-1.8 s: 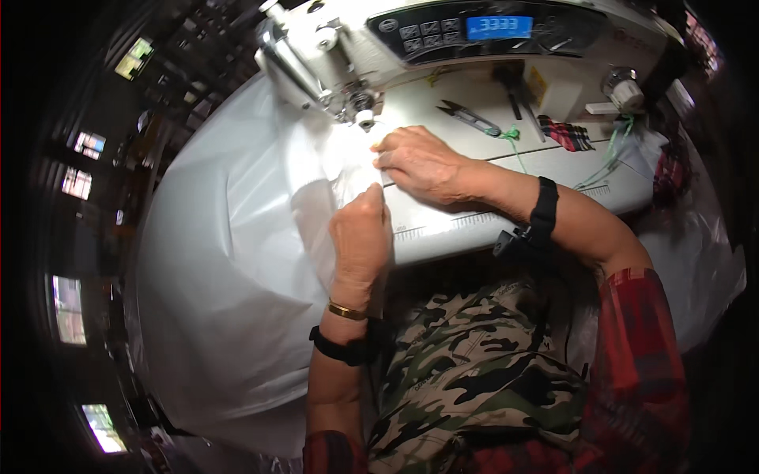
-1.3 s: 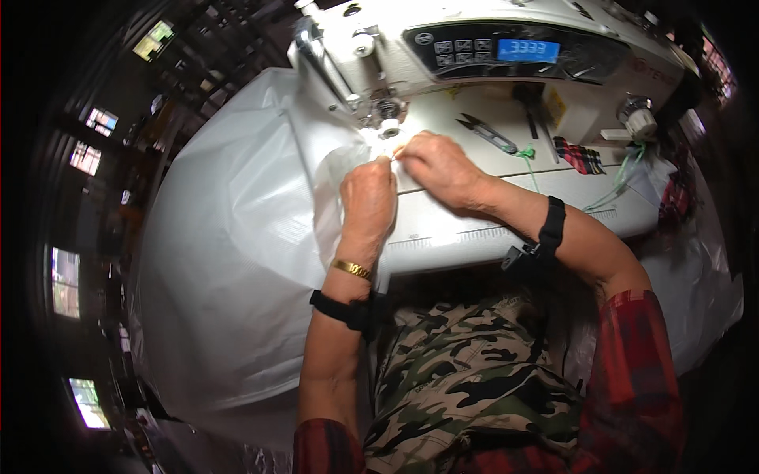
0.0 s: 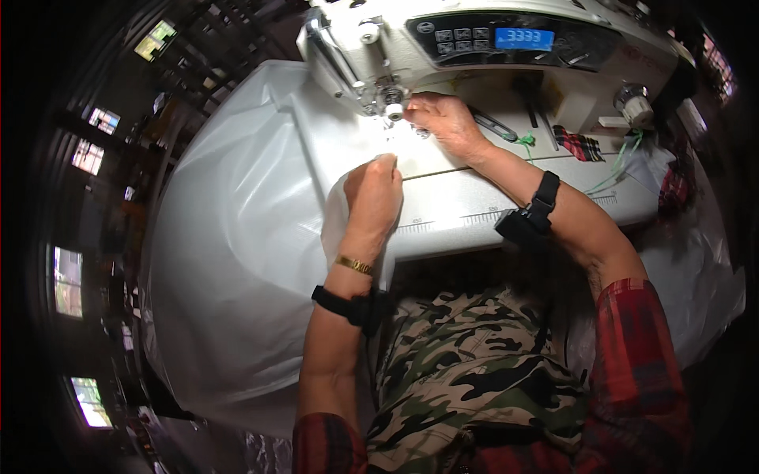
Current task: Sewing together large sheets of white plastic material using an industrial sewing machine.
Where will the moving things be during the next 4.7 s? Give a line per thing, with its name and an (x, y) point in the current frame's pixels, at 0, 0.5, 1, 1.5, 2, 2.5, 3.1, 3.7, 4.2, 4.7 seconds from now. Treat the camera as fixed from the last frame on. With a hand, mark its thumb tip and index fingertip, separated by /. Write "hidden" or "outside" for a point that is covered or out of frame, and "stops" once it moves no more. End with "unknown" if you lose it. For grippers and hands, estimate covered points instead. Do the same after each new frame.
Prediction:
large white woven plastic sheet: (249, 237) (291, 294) (291, 281) (304, 292) (326, 312) (303, 302) (301, 294) (285, 313) (325, 302) (303, 310)
clear plastic film sheet: hidden hidden hidden (254, 263) (246, 287) stops
left hand: (392, 169)/(393, 161) (434, 191)/(406, 165) (319, 328)/(283, 305) (192, 258)/(188, 224) (238, 295)/(240, 294) (332, 345)/(342, 351) (369, 389)/(369, 368) (310, 376)/(316, 365) (238, 450)/(234, 457) (222, 358)/(218, 345)
right hand: (403, 115)/(397, 108) (429, 109)/(425, 93) (422, 245)/(401, 231) (500, 262)/(486, 245) (471, 332)/(472, 303) (451, 354)/(437, 350) (444, 350)/(415, 308) (378, 376)/(391, 365) (635, 214)/(633, 207) (348, 223)/(347, 217)

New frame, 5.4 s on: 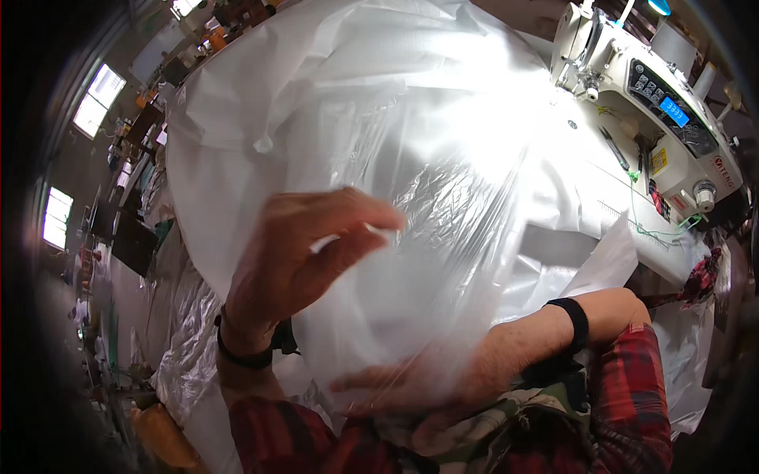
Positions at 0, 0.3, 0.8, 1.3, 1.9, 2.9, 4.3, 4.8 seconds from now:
large white woven plastic sheet: (368, 196) (368, 196) (368, 196) (368, 196) (368, 196) (368, 196) (368, 196) (454, 189)
clear plastic film sheet: (409, 237) (383, 244) (398, 248) (414, 235) (414, 234) (398, 227) (433, 236) (459, 221)
left hand: (375, 218)/(379, 200) (265, 267)/(255, 253) (409, 238)/(418, 223) (460, 198)/(459, 192) (478, 276)/(473, 222) (369, 206)/(365, 211) (459, 289)/(459, 291) (455, 281)/(459, 287)
right hand: (413, 439)/(345, 406) (439, 404)/(405, 378) (481, 315)/(472, 303) (492, 253)/(481, 244) (447, 358)/(453, 345) (469, 284)/(470, 298) (593, 256)/(603, 252) (576, 244)/(585, 239)

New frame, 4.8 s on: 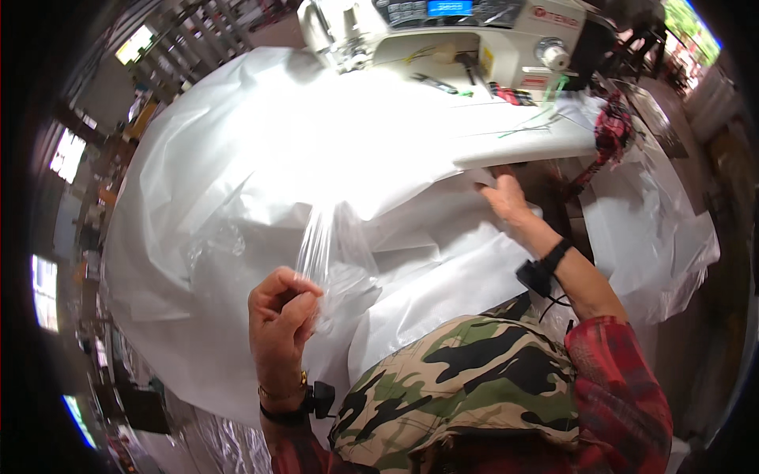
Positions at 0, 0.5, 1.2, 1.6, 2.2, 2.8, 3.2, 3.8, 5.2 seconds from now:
large white woven plastic sheet: (308, 213) (295, 206) (263, 221) (249, 221) (223, 207) (236, 237) (236, 244) (240, 231) (240, 182)
clear plastic film sheet: (296, 243) (295, 235) (293, 250) (278, 244) (243, 212) (276, 262) (277, 269) (280, 262) (282, 186)
left hand: (313, 294)/(317, 297) (329, 299)/(330, 300) (385, 315)/(378, 317) (328, 312)/(328, 322) (293, 327)/(290, 330) (343, 328)/(338, 322) (340, 340)/(337, 308) (353, 330)/(347, 297) (364, 144)/(365, 146)
right hand: (475, 186)/(484, 176) (462, 231)/(460, 226) (408, 365)/(414, 348) (389, 299)/(387, 290) (266, 302)/(249, 286) (361, 176)/(351, 172) (374, 124)/(361, 130) (359, 125)/(355, 125) (365, 130)/(368, 123)

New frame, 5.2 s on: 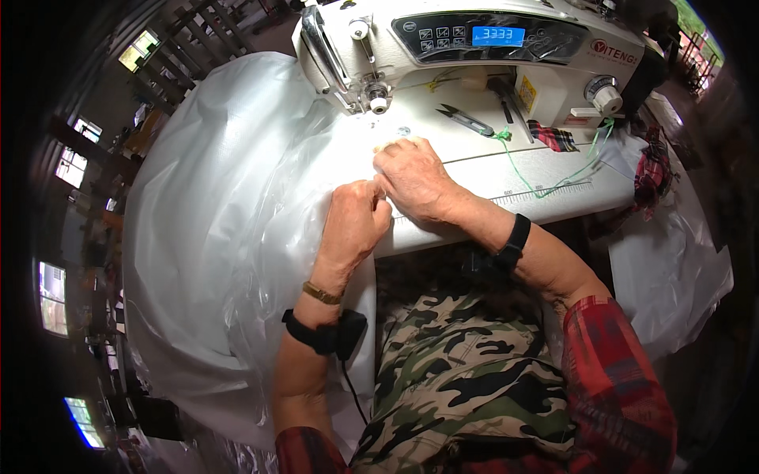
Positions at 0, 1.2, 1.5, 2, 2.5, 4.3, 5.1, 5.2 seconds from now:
large white woven plastic sheet: (243, 237) (258, 279) (245, 290) (244, 300) (257, 290) (256, 301) (244, 282) (243, 277)
clear plastic film sheet: (291, 249) (273, 251) (265, 257) (260, 283) (300, 321) (300, 326) (281, 310) (282, 311)
left hand: (380, 199)/(380, 199) (275, 305)/(259, 291) (216, 302)/(228, 311) (198, 286)/(200, 303) (356, 357)/(337, 324) (383, 372)/(387, 368) (374, 399)/(372, 399) (385, 393)/(382, 397)
right hand: (380, 177)/(382, 167) (394, 327)/(391, 328) (394, 284)/(386, 259) (333, 306)/(314, 308) (369, 433)/(374, 432) (408, 428)/(417, 413) (302, 359)/(272, 339) (304, 359)/(280, 343)

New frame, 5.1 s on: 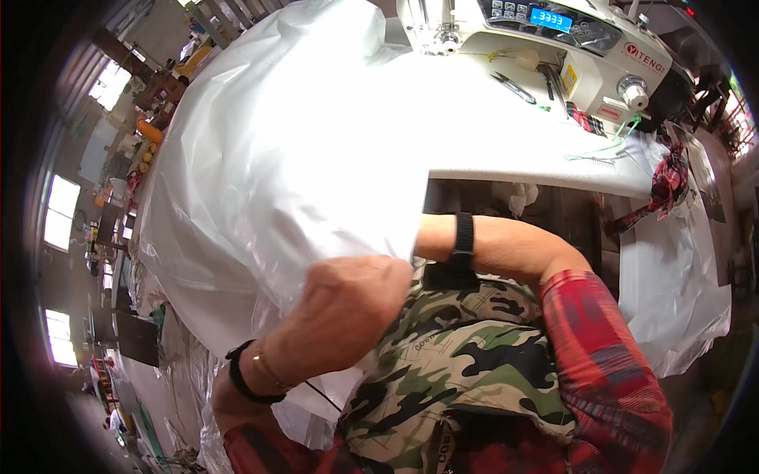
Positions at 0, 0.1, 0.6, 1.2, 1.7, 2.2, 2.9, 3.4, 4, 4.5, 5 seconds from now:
large white woven plastic sheet: (285, 172) (283, 171) (288, 206) (288, 162) (298, 148) (293, 139) (299, 159) (299, 152) (293, 160) (303, 156) (314, 162)
clear plastic film sheet: (314, 201) (313, 206) (326, 211) (332, 185) (347, 172) (333, 150) (315, 198) (260, 170) (280, 183) (320, 171) (347, 178)
left hand: (388, 288)/(387, 285) (397, 294)/(393, 295) (402, 299)/(400, 295) (385, 294)/(393, 262) (411, 245)/(417, 240) (424, 142)/(424, 147) (390, 249)/(386, 228) (208, 221)/(201, 211) (425, 175)/(422, 157) (437, 195)/(434, 192) (472, 290)/(451, 216)
right hand: (325, 241)/(302, 215) (322, 252)/(303, 231) (441, 153)/(429, 148) (422, 136)/(417, 128) (427, 118)/(437, 110) (430, 111)/(438, 106) (488, 179)/(482, 171) (439, 225)/(436, 230) (437, 229)/(434, 239) (447, 210)/(441, 213) (458, 207)/(452, 223)

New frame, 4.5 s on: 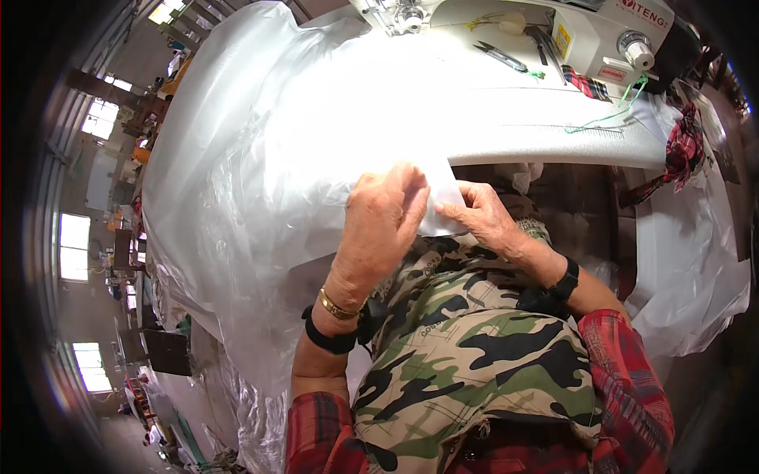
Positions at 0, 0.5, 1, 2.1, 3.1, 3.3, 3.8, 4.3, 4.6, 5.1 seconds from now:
large white woven plastic sheet: (285, 166) (300, 171) (299, 177) (290, 168) (288, 198) (292, 193) (290, 198) (288, 176) (284, 163) (273, 153)
clear plastic film sheet: (285, 196) (306, 204) (300, 212) (286, 213) (279, 238) (283, 230) (281, 233) (280, 218) (289, 204) (297, 184)
left hand: (420, 193)/(416, 191) (468, 292)/(434, 218) (440, 251)/(448, 233) (394, 228)/(395, 207) (435, 254)/(452, 218) (442, 224)/(446, 215) (438, 230)/(437, 219) (468, 308)/(484, 283) (425, 246)/(433, 226) (427, 232)/(431, 231)
right hand: (437, 204)/(433, 205) (449, 199)/(445, 216) (444, 208)/(437, 217) (449, 202)/(446, 227) (454, 240)/(467, 243) (458, 240)/(469, 242) (446, 218)/(460, 223) (425, 203)/(435, 220) (424, 207)/(436, 226) (416, 101)/(427, 90)

